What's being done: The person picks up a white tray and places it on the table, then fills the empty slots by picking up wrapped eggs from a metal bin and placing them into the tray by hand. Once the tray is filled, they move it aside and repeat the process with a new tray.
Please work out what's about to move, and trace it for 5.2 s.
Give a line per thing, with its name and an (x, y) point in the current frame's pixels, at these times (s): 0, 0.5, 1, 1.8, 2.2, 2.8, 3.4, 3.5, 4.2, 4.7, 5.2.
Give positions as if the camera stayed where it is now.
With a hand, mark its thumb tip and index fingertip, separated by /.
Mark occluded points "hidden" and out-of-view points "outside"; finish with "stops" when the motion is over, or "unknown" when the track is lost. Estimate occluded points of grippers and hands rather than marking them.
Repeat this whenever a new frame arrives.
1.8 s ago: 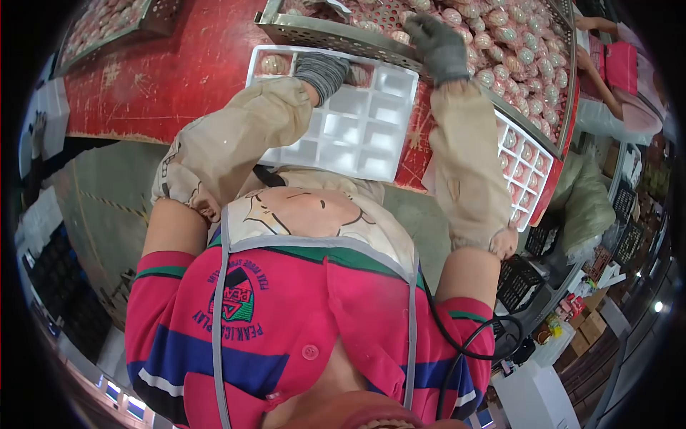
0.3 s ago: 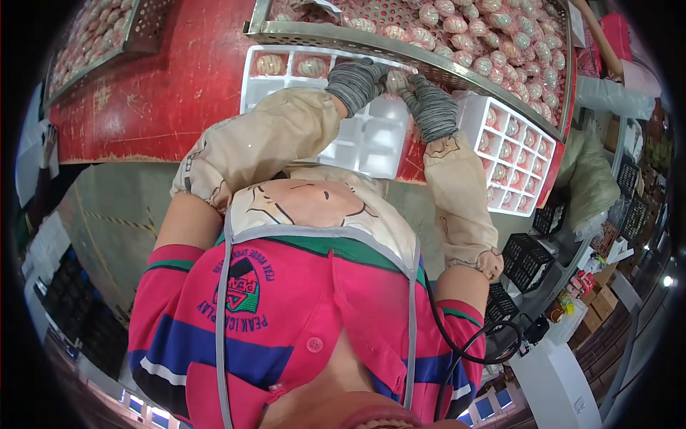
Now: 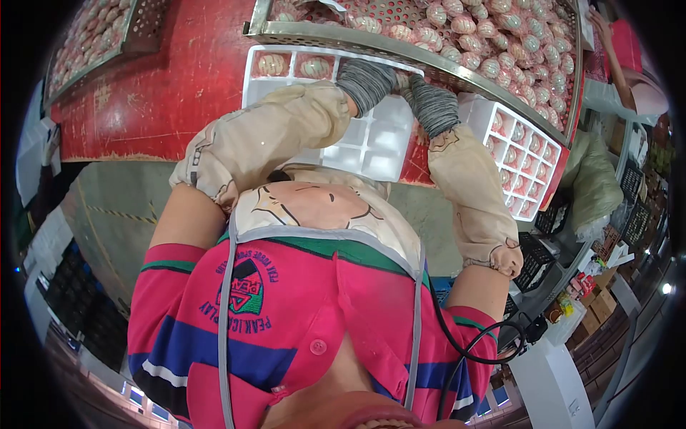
wrapped egg: hidden hidden hidden hidden hidden hidden (327, 39) (317, 64) (308, 96) stops
left hand: (401, 75)/(396, 62) (399, 7)/outside outside (251, 111)/(244, 90) (254, 102)/(251, 90) (256, 97)/(251, 93) (257, 103)/(252, 87) (276, 110)/(270, 89) (295, 103)/(294, 93) (291, 98)/(289, 93) (297, 99)/(297, 88)
right hand: (404, 90)/(413, 80) (398, 85)/(406, 67) (397, 87)/(407, 69) (272, 106)/(283, 93) (266, 92)/(282, 84) outside (325, 27)/(320, 12) (315, 61)/(321, 41) (312, 101)/(323, 93) outside (382, 23)/(376, 25)

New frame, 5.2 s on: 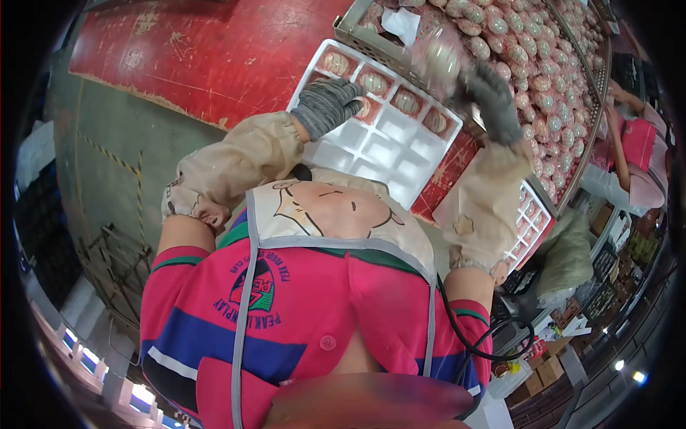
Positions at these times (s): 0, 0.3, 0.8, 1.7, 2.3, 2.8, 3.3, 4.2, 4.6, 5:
wrapped egg: (442, 59) (400, 128) (396, 128) stops
wrapped egg: hidden hidden hidden hidden (476, 70) (433, 152) (428, 146) (422, 143) stops
wrapped egg: hidden hidden hidden hidden hidden hidden hidden hidden (402, 35) (305, 119)
left hand: (355, 108)/(357, 98) (379, 133)/(390, 119) (383, 132)/(389, 116) (381, 121)/(380, 119) (397, 122)/(398, 108) (426, 154)/(435, 141) (428, 147)/(422, 145) (414, 49)/(412, 15) (395, 16)/(405, 13) (298, 103)/(303, 87)
right hand: (465, 78)/(457, 76) (416, 124)/(419, 121) (404, 143)/(419, 134) (423, 62)/(439, 58) (478, 65)/(491, 59) (442, 168)/(450, 167) (425, 152)/(436, 153) (424, 150)/(438, 150) (422, 148)/(436, 150) (338, 142)/(346, 124)

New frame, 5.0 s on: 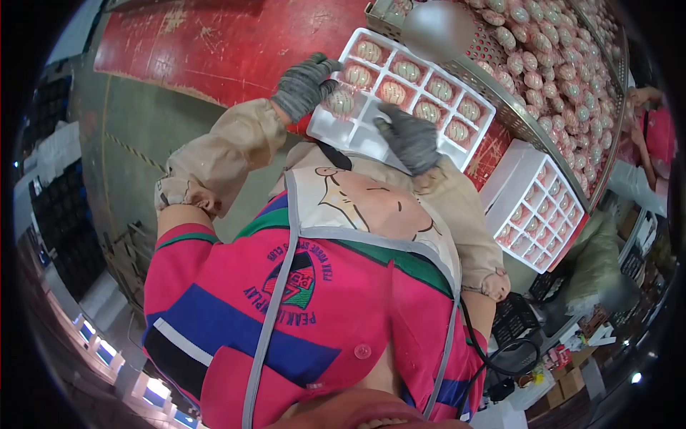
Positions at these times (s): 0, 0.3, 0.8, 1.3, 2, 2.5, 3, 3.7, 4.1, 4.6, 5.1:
left hand: (334, 85)/(338, 70) (322, 104)/(325, 88) (327, 98)/(323, 95) (330, 96)/(327, 95) (357, 70)/(358, 53) (446, 1)/outside outside (469, 18)/(471, 13) (389, 119)/(401, 99) (370, 122)/(372, 108) (392, 103)/(397, 92)
right hand: (376, 122)/(383, 106) (342, 114)/(354, 94) (347, 101)/(359, 88) (398, 11)/(399, 9) (454, 8)/(450, 6) (467, 99)/(468, 96) (438, 126)/(437, 123) (439, 141)/(436, 138) (406, 120)/(406, 114) (394, 128)/(406, 127) (390, 124)/(396, 122)

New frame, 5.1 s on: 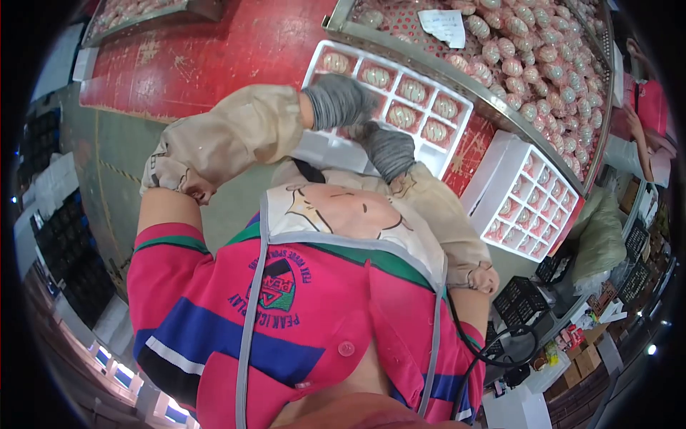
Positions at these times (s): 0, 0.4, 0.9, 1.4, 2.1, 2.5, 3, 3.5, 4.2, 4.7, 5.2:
wrapped egg: hidden hidden (419, 104) (399, 147) (392, 143) (397, 143) hidden hidden hidden (395, 148) (395, 148)
wrapped egg: hidden hidden hidden hidden hidden outside (429, 141) (433, 164) (428, 158) stops
left hand: (360, 116)/(365, 103) (399, 17)/(402, 5) (409, 78)/(408, 75) (386, 151)/(395, 135) (443, 59)/(449, 46) outside (412, 131)/(414, 129) (416, 171)/(422, 153) (414, 156)/(412, 150) (342, 165)/(340, 153) (369, 155)/(369, 142)
right hand: (363, 135)/(370, 132) (385, 145)/(389, 139) (436, 161)/(440, 151) (403, 160)/(416, 151) (397, 155)/(408, 145) (401, 148)/(413, 145) (445, 164)/(446, 146) (442, 175)/(459, 162) (435, 157)/(443, 150) (474, 73)/(479, 68) (531, 74)/(524, 73)

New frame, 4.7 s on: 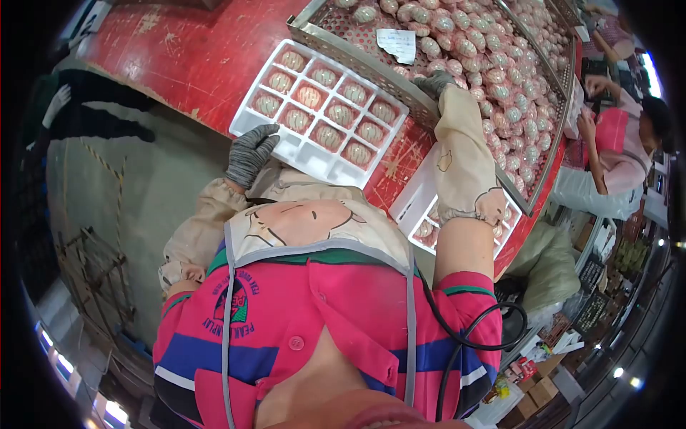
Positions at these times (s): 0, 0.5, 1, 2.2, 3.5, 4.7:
wrapped egg: hidden (454, 82) (344, 177) (343, 175) hidden hidden
left hand: (275, 140)/(276, 130) (299, 132)/(302, 121) (336, 180)/(345, 159) (376, 128)/(381, 122) (303, 156)/(312, 139) (414, 71)/(423, 67)
right hand: (418, 87)/(425, 84) (463, 76)/(459, 78) (356, 188)/(366, 184) (354, 184)/(358, 183) (322, 178)/(333, 167) (320, 164)/(326, 164)

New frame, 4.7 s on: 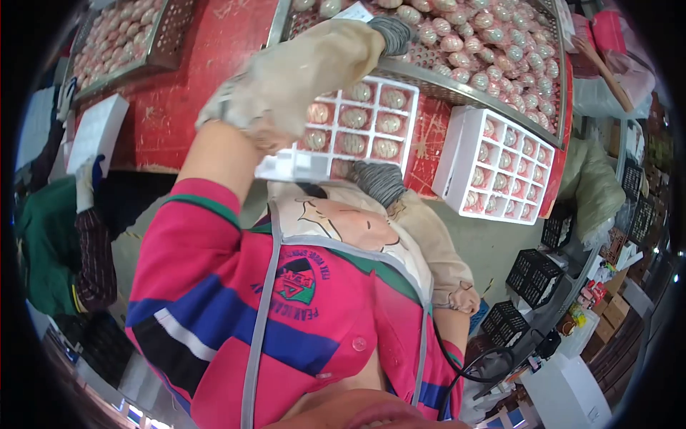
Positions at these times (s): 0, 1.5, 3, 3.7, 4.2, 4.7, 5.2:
wrapped egg: hidden hidden (266, 169) (270, 167) (271, 166) (274, 164) (284, 185)
left hand: (406, 49)/(413, 41) (297, 168)/(296, 161) (258, 166)/(254, 152) (260, 174)/(257, 165) (260, 172)/(257, 167) (265, 166)/(262, 159) (278, 112)/(270, 102)
right hand: (354, 175)/(359, 171) (320, 171)/(326, 161) (282, 174)/(288, 154) (282, 170)/(291, 155) (283, 168)/(290, 155) (282, 167)/(285, 163) (393, 156)/(403, 147)

